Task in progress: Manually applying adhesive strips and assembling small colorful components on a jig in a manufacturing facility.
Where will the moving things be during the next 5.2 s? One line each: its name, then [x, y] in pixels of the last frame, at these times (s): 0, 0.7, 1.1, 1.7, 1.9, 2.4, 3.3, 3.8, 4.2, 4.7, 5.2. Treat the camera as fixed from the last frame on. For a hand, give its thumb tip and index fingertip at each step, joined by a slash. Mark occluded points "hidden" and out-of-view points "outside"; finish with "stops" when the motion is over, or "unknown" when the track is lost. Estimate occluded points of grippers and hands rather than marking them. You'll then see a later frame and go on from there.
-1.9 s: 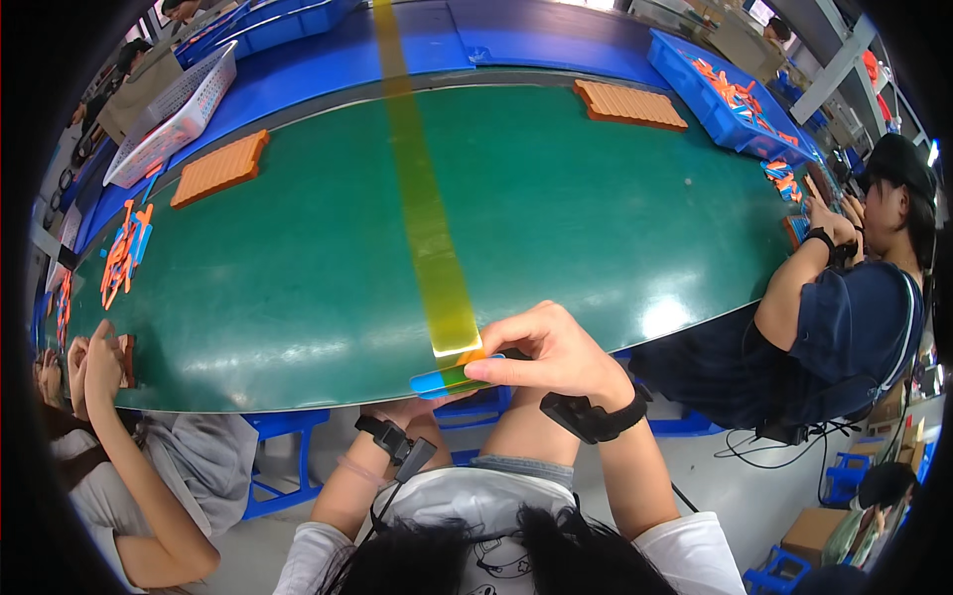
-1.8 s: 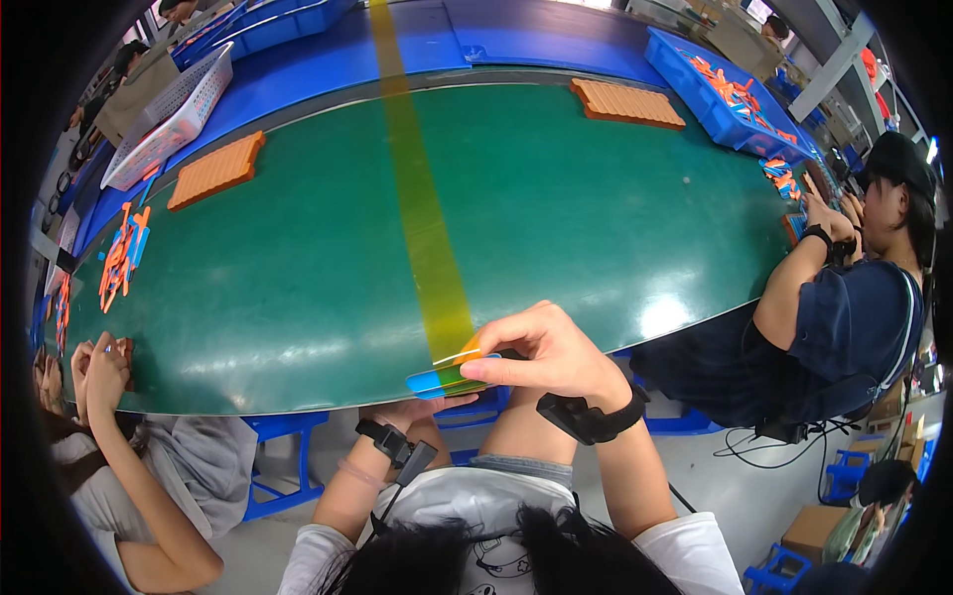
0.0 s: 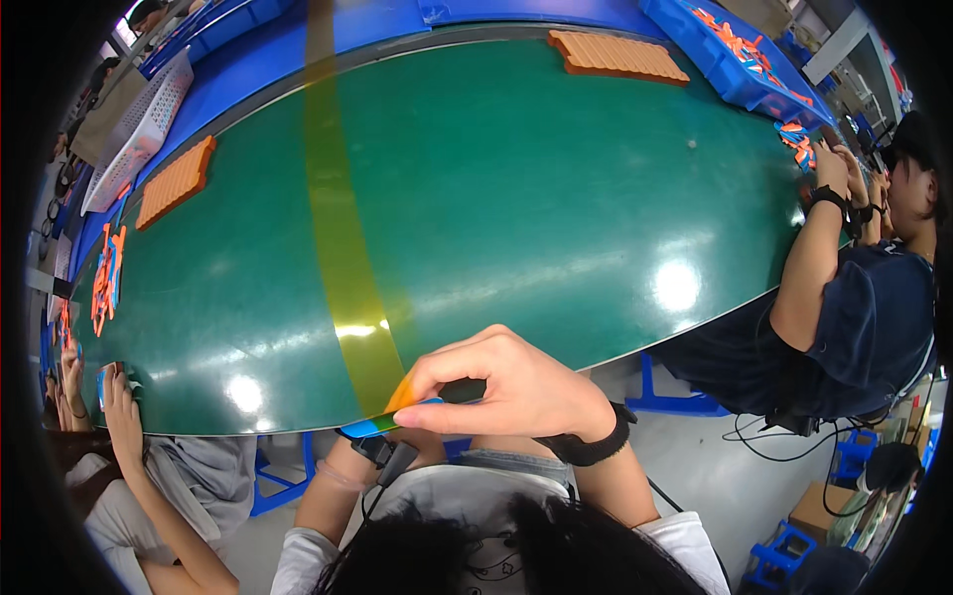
yellow tape strip with blue pieces: [381, 422] [383, 420] [383, 419] [385, 425] [386, 424] [391, 424] [400, 426] [415, 422] [433, 435] [457, 436] [475, 434]
orange grooved jig: [113, 384] [113, 384] [113, 384] [113, 384] [113, 384] [113, 384] [113, 384] [113, 384] [223, 300] [312, 310] [397, 289]
left hand: [439, 386]/[470, 382] [446, 394]/[470, 387] [450, 401]/[470, 393] [460, 410]/[473, 399] [462, 412]/[472, 401] [462, 418]/[468, 403] [456, 423]/[456, 404] [338, 453]/[343, 439] [216, 392]/[190, 339] [367, 427]/[308, 374] [411, 427]/[371, 376]
right hand: [414, 423]/[415, 416] [413, 421]/[414, 414] [408, 422]/[414, 416] [415, 424]/[419, 419] [418, 423]/[421, 419] [421, 422]/[431, 421] [429, 425]/[437, 419] [432, 423]/[437, 414] [457, 439]/[453, 432] [473, 430]/[465, 414] [502, 414]/[527, 381]

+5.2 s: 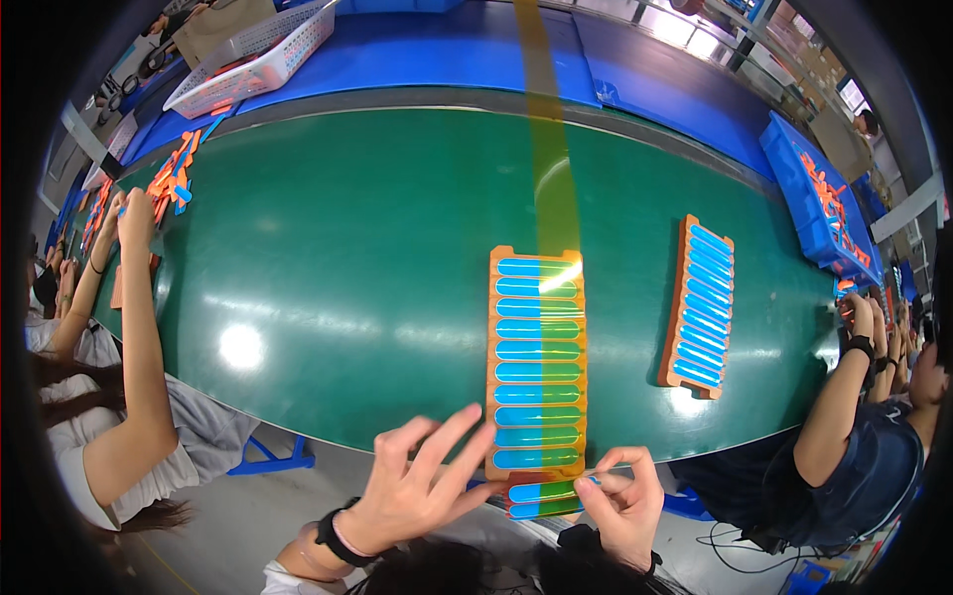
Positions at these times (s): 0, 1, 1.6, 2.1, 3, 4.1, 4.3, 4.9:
yellow tape strip with blue pieces: [548, 497] [534, 493] [532, 474] [542, 381] [535, 362] [612, 347] [599, 360] [559, 380]
orange grooved jig: [538, 364] [533, 370] [533, 370] [533, 370] [533, 370] [525, 363] [501, 322] [369, 133]
left hand: [488, 477]/[481, 429] [466, 490]/[473, 501] [465, 489]/[452, 499] [475, 489]/[459, 496] [552, 132]/[559, 151] [503, 292]/[565, 274] [448, 289]/[524, 270] [475, 239]/[456, 202]
right hand: [578, 486]/[604, 464] [553, 484]/[589, 479] [572, 470]/[610, 463] [594, 440]/[625, 416] [537, 434]/[562, 404] [709, 255]/[662, 212] [677, 270]/[638, 241] [714, 398]/[785, 325]

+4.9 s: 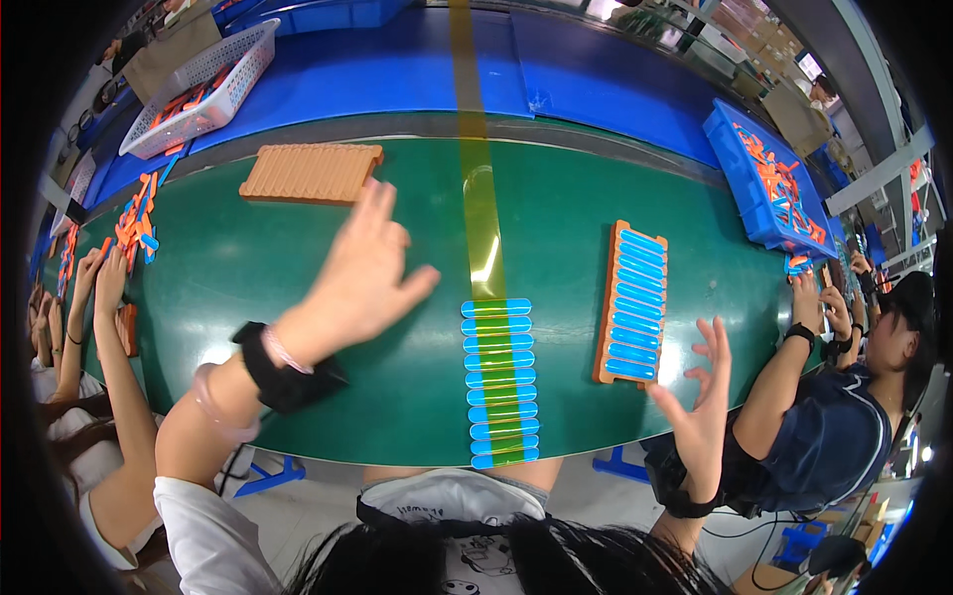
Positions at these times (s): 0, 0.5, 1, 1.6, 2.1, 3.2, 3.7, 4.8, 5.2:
yellow tape strip with blue pieces: [500, 384] [497, 383] [494, 403] [482, 395] [445, 397] [476, 414] [474, 409] [476, 399] [483, 397]
left hand: [412, 266]/[392, 235] [468, 339]/[481, 330] [483, 480]/[505, 462] [470, 502]/[481, 477] [435, 534]/[441, 504] [470, 530]/[448, 462] unknown
right hand: [644, 389]/[712, 318] [548, 456]/[571, 422] [534, 489]/[528, 480] [509, 508]/[511, 501] [533, 487]/[529, 484] [491, 503]/[493, 497] [490, 503]/[492, 497] [472, 510]/[482, 499] [491, 509]/[497, 498]

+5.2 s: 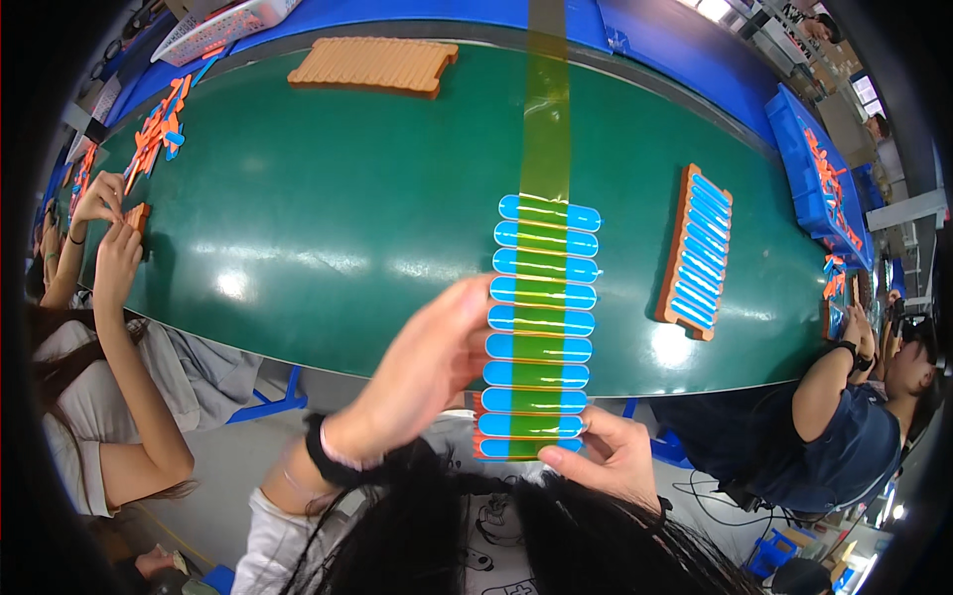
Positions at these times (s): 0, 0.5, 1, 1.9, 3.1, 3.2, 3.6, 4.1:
yellow tape strip with blue pieces: [541, 327] [528, 307] [522, 297] [559, 406] [544, 440] [545, 439] [548, 437] [544, 389]
orange grooved jig: [695, 251] [697, 256] [583, 262] [533, 248] [550, 308] [551, 304] stops
left hand: [474, 284]/[525, 289] [510, 198]/[534, 218] [495, 189]/[530, 213] [542, 410]/[542, 401] [498, 433]/[490, 354] [496, 430]/[494, 348] [499, 420]/[518, 395] [495, 429]/[502, 434]
right hand: [540, 454]/[546, 443] [679, 344]/[749, 281] [583, 368]/[661, 288] [565, 401]/[576, 401] [562, 428]/[593, 418] [564, 424]/[595, 416] [567, 422]/[600, 413] [594, 405]/[623, 402]

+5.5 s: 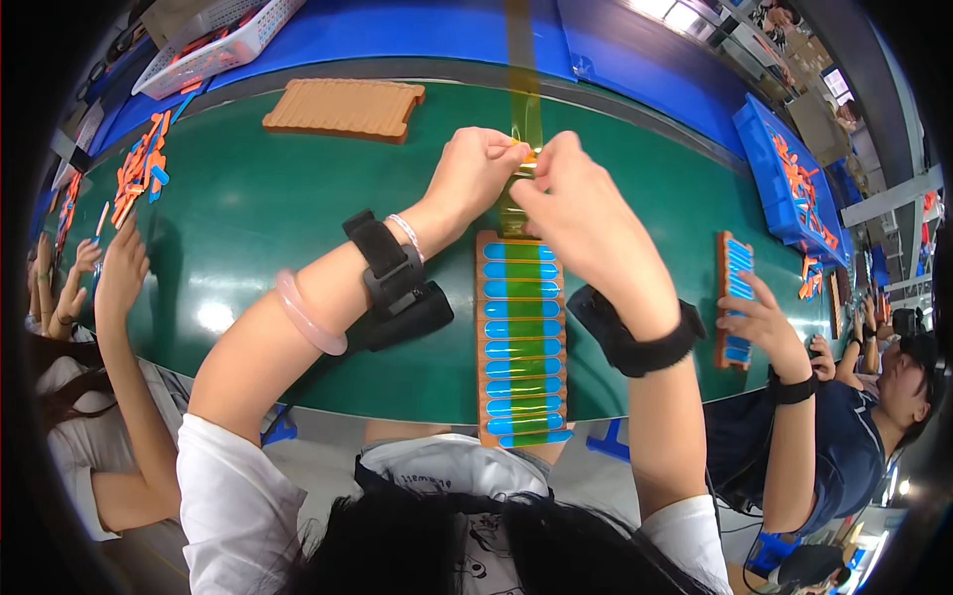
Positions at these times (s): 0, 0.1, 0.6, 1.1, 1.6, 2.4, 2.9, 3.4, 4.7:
yellow tape strip with blue pieces: [523, 342] [520, 340] [419, 272] [402, 313] [443, 314] [438, 329] [384, 328] [397, 326] [402, 326]
orange grooved jig: [521, 338] [521, 338] [522, 360] [605, 176] [678, 166] stops
orange grooved jig: [733, 300] [733, 300] [733, 300] [733, 300] [733, 300] [697, 320] [541, 319] [538, 320] [507, 308]
left hand: [522, 145]/[522, 156] [521, 111]/[538, 129] outside [402, 88]/[459, 147] [410, 121]/[460, 172] [392, 196]/[426, 204] [354, 221]/[377, 219] [366, 229]/[387, 221] [373, 246]/[407, 243]
right hand: [533, 186]/[551, 177] [567, 198]/[585, 181] [471, 312]/[493, 219] [560, 186]/[526, 153] [607, 235]/[593, 183] [638, 377]/[721, 359] [493, 415]/[588, 357] [545, 434]/[550, 405] [515, 409]/[577, 322]

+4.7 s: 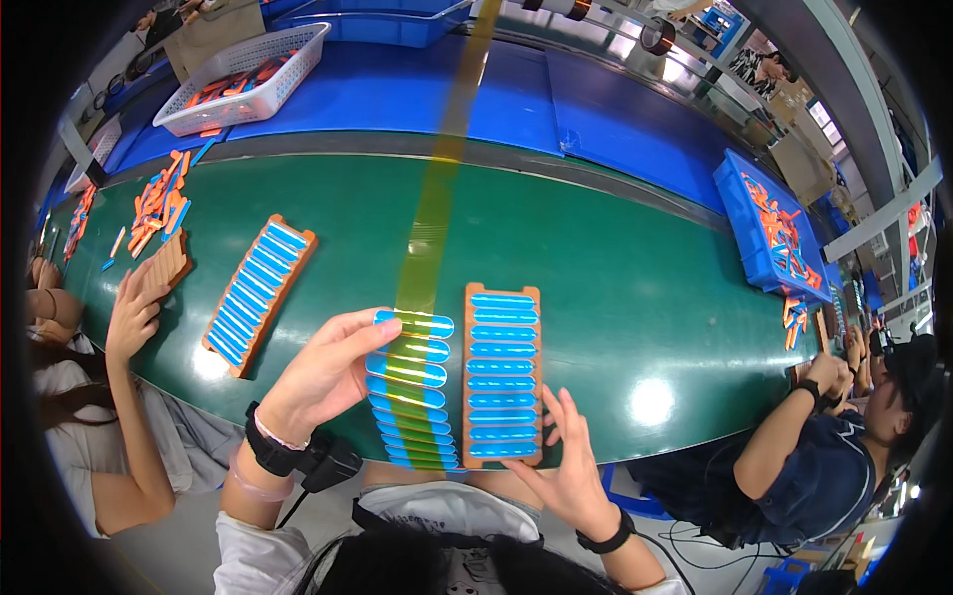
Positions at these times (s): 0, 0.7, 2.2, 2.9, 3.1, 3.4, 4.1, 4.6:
yellow tape strip with blue pieces: [411, 390] [493, 399] [496, 499] [494, 451] [495, 413] [496, 400] stops
orange grooved jig: [502, 376] [491, 396] stops
left hand: [388, 322]/[417, 319] [497, 340]/[491, 350] [447, 492]/[449, 447] [457, 498]/[506, 493] [450, 495]/[491, 479] [426, 460]/[461, 438] [399, 401]/[459, 382] [388, 401]/[464, 388]
right hand: [508, 464]/[563, 389] [518, 333]/[510, 337] [510, 485]/[538, 481] [515, 464]/[539, 447] [506, 472]/[534, 453] [503, 485]/[531, 466] [492, 486]/[524, 464] [490, 486]/[523, 466]

